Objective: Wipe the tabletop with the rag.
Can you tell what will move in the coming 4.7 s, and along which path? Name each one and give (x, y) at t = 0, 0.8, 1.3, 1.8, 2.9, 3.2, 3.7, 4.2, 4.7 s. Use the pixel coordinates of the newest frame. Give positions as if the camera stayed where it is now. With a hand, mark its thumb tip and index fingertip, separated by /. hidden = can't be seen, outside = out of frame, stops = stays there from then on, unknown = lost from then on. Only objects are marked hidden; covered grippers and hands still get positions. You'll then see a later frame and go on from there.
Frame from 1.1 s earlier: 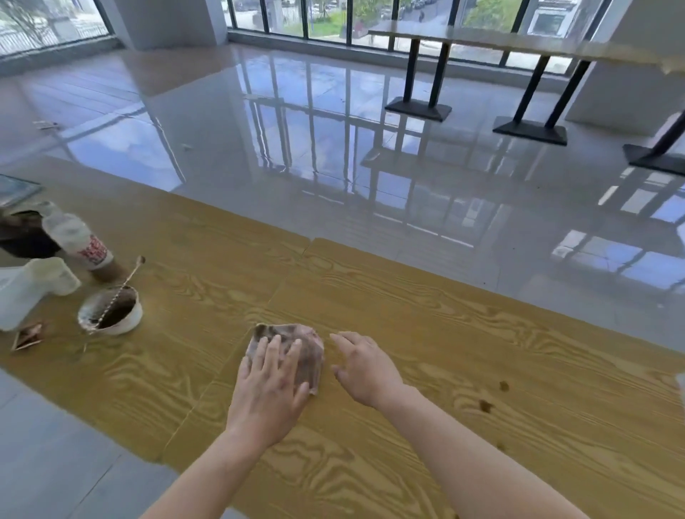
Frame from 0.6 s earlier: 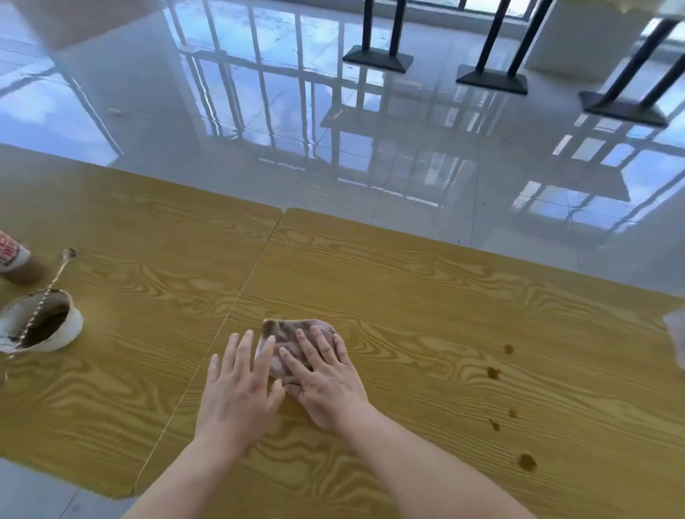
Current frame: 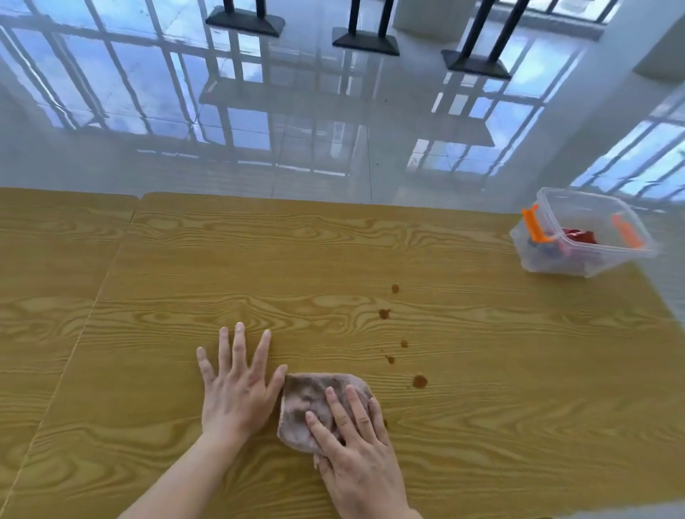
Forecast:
brownish-gray rag: (324, 413) (475, 411) (468, 359) (451, 359) (391, 370) (354, 357) (378, 354) (413, 329) (384, 316)
left hand: (283, 368)/(265, 334) (286, 367)/(268, 333) (295, 372)/(279, 336) stops
right hand: (319, 455)/(312, 417) (466, 447)/(463, 409) (449, 375)/(457, 345) (426, 378)/(438, 345) (389, 405)/(380, 374) (346, 390)/(337, 363) (376, 385)/(365, 358) (412, 359)/(405, 334) (384, 342)/(374, 316)

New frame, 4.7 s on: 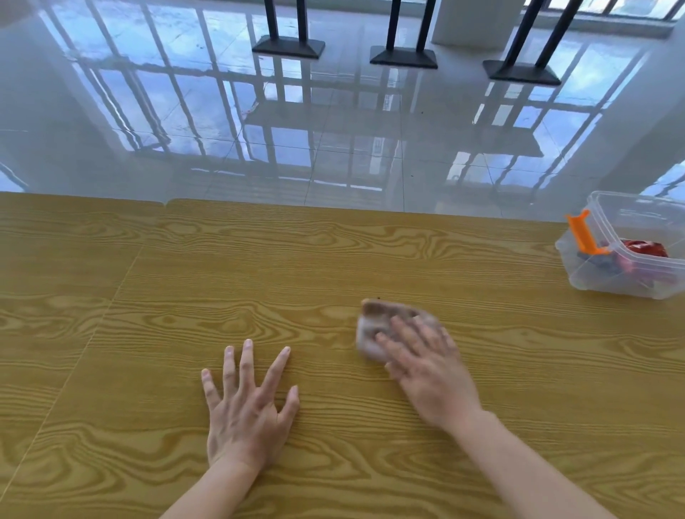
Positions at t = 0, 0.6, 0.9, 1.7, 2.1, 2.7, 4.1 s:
brownish-gray rag: (396, 332) (429, 297) (330, 307) (302, 331) (310, 363) (320, 367) (230, 372)
left hand: (294, 389)/(284, 349) (292, 389)/(281, 350) (213, 374)/(212, 342) (193, 385)/(191, 348) (191, 384)/(190, 347) (193, 385)/(192, 346) (120, 431)/(126, 387)
right hand: (394, 361)/(386, 331) (420, 314)/(421, 295) (313, 331)/(317, 303) (288, 359)/(283, 337) (315, 373)/(305, 362) (275, 401)/(288, 356) (189, 411)/(192, 375)

